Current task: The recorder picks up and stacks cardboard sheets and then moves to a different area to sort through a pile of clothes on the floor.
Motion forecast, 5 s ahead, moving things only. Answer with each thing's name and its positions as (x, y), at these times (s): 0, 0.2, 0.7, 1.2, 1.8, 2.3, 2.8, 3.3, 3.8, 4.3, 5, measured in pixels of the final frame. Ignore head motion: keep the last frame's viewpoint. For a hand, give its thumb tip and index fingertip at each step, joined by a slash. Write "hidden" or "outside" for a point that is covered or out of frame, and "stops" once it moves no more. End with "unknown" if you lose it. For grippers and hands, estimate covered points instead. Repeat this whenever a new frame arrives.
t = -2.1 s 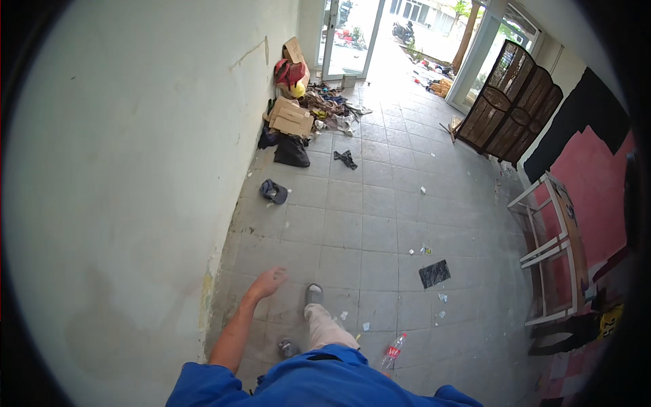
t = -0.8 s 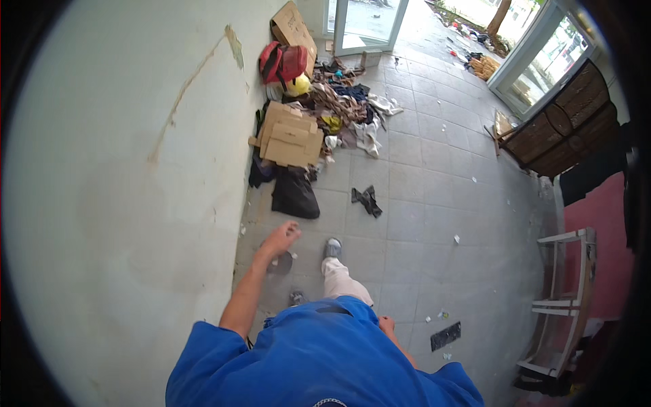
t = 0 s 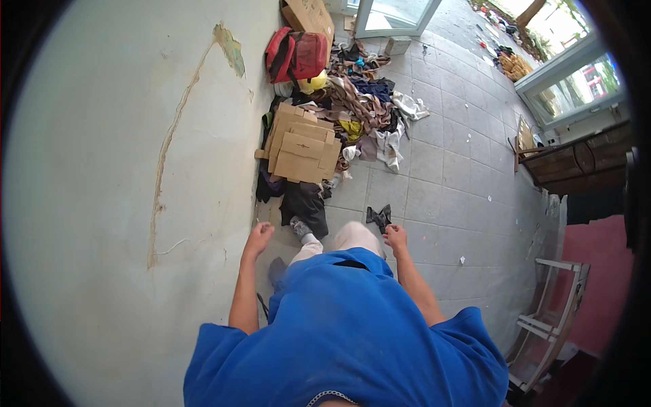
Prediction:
stack of flattened cardboard boxes with slot and flaps: (305, 154) (305, 154) (305, 154) (302, 151) (314, 147) (303, 149) (313, 145) (320, 143) (310, 151) (312, 145) (323, 128)
left hand: (272, 228)/(270, 225) (273, 209)/(269, 207) (283, 173)/(278, 175) (293, 152)/(281, 152) (303, 146)/(293, 147) (288, 153)/(280, 146) (306, 143)/(302, 141) (313, 143)/(308, 137) (302, 169)/(300, 171) (309, 160)/(304, 171) (300, 144)/(289, 144)
right hand: (386, 227)/(386, 227) (388, 226)/(388, 226) (356, 183)/(357, 186) (321, 165)/(325, 164) (330, 157)/(340, 159) (330, 160)/(342, 159) (335, 156)/(340, 157) (336, 156)/(347, 156) (332, 139)/(332, 136) (324, 132)/(325, 118) (353, 128)/(357, 122)

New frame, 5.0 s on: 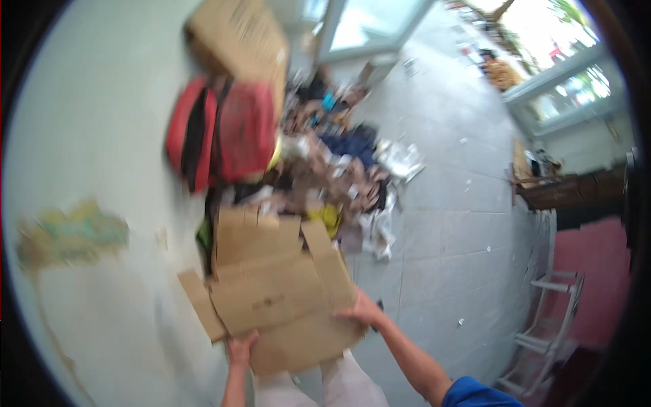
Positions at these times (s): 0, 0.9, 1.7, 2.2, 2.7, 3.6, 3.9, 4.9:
stack of flattened cardboard boxes with slot and flaps: (285, 310) outside outside outside outside outside outside hidden
left hand: (257, 334)/(243, 323) outside/(390, 398) outside outside outside outside outside outside
right hand: (333, 315)/(336, 284) outside outside outside outside unknown

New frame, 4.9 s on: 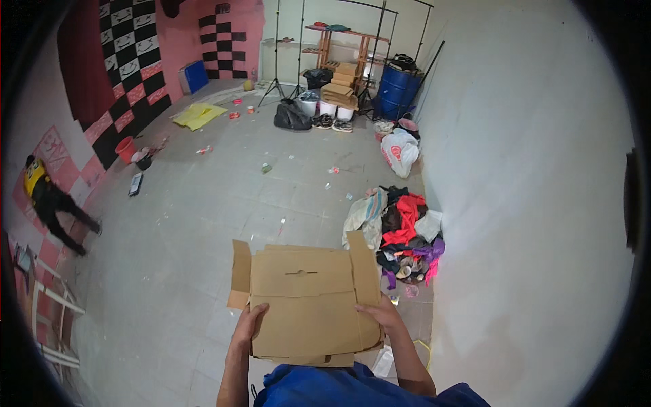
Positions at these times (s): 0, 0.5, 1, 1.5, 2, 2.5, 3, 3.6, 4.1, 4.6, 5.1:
stack of flattened cardboard boxes with slot and flaps: (308, 301) (340, 208) (309, 146) (327, 109) (326, 90) (331, 80) (341, 80) (340, 83) (339, 88) stops
left hand: (265, 306)/(266, 298) (308, 211)/(306, 219) (278, 170)/(278, 177) (303, 120)/(301, 127) (305, 102)/(302, 109) (313, 88)/(312, 94) (328, 86)/(326, 91) (326, 89)/(322, 92) (329, 94)/(331, 103) (320, 100)/(319, 105) (348, 88)/(349, 92)
right hand: (357, 307)/(361, 292) (377, 238)/(384, 231) (338, 160)/(343, 157) (349, 132)/(356, 133) (345, 104)/(350, 106) (345, 92)/(348, 94) (354, 95)/(355, 97) (350, 94)/(352, 98) (353, 102)/(349, 106) (350, 108)/(352, 110) (365, 106)/(365, 110)

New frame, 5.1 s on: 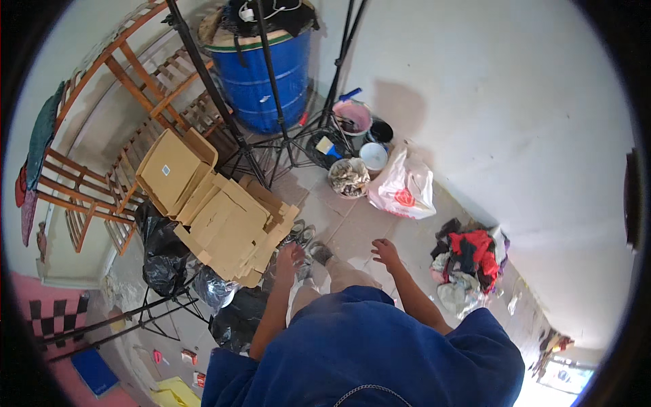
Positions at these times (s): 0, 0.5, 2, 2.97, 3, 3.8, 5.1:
left hand: (290, 246)/(294, 245) (339, 264)/(338, 264) (471, 366)/(468, 363) (492, 353)/(489, 350) (490, 351)/(487, 348) (518, 357)/(516, 354) (546, 351)/(544, 350)
right hand: (373, 244)/(373, 242) (390, 330)/(390, 329) (410, 401)/(404, 402) (476, 392)/(474, 392) (473, 392)/(470, 392) (479, 387)/(475, 388) (512, 373)/(509, 373)

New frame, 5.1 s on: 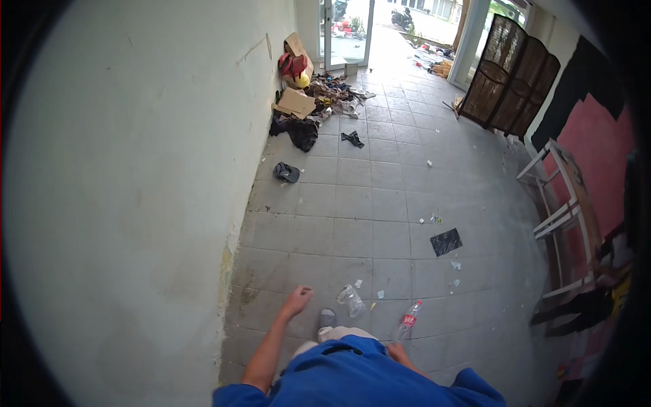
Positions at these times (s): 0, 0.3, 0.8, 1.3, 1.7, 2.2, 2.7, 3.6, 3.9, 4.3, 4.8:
stack of plain brown cardboard sheets: (295, 103) (295, 103) (295, 103) (295, 103) (295, 103) (295, 103) (295, 103) (298, 97) (301, 95) (301, 112) (308, 111)
left hand: (308, 293)/(307, 291) (268, 290)/(267, 291) (271, 199)/(269, 203) (281, 151)/(279, 155) (266, 150)/(264, 155) (281, 90)/(280, 93) (280, 92)/(276, 97) (293, 96)/(290, 94) (294, 91)/(294, 93) (294, 104)/(289, 101) (299, 98)/(295, 96)
right hand: (385, 346)/(388, 347) (360, 253)/(361, 252) (370, 240)/(371, 243) (360, 191)/(362, 197) (346, 112)/(348, 115) (343, 118)/(345, 122) (326, 92)/(326, 95) (312, 115)/(317, 118) (314, 110)/(320, 114) stops

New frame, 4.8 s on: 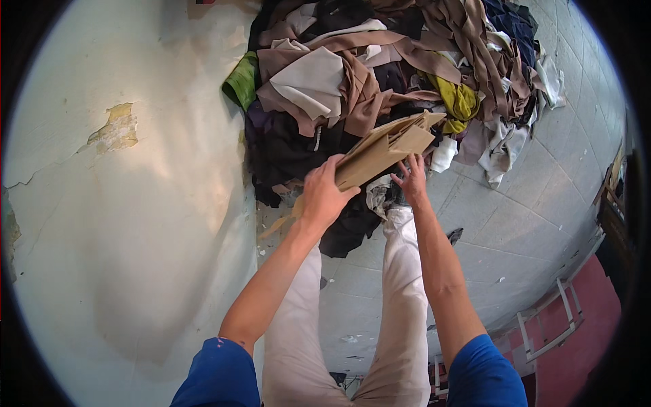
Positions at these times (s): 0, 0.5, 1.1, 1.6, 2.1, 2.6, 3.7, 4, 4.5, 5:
stack of plain brown cardboard sheets: (381, 151) (384, 181) (424, 320) (431, 386) outside (288, 365) (283, 338) (255, 384) outside outside
left hand: (353, 184)/(338, 151) (337, 221)/(332, 203) outside/(256, 406) outside outside outside/(276, 399) outside/(244, 394) outside outside outside
right hand: (410, 153)/(417, 150) (429, 176)/(413, 167) (511, 354)/(523, 300) unknown

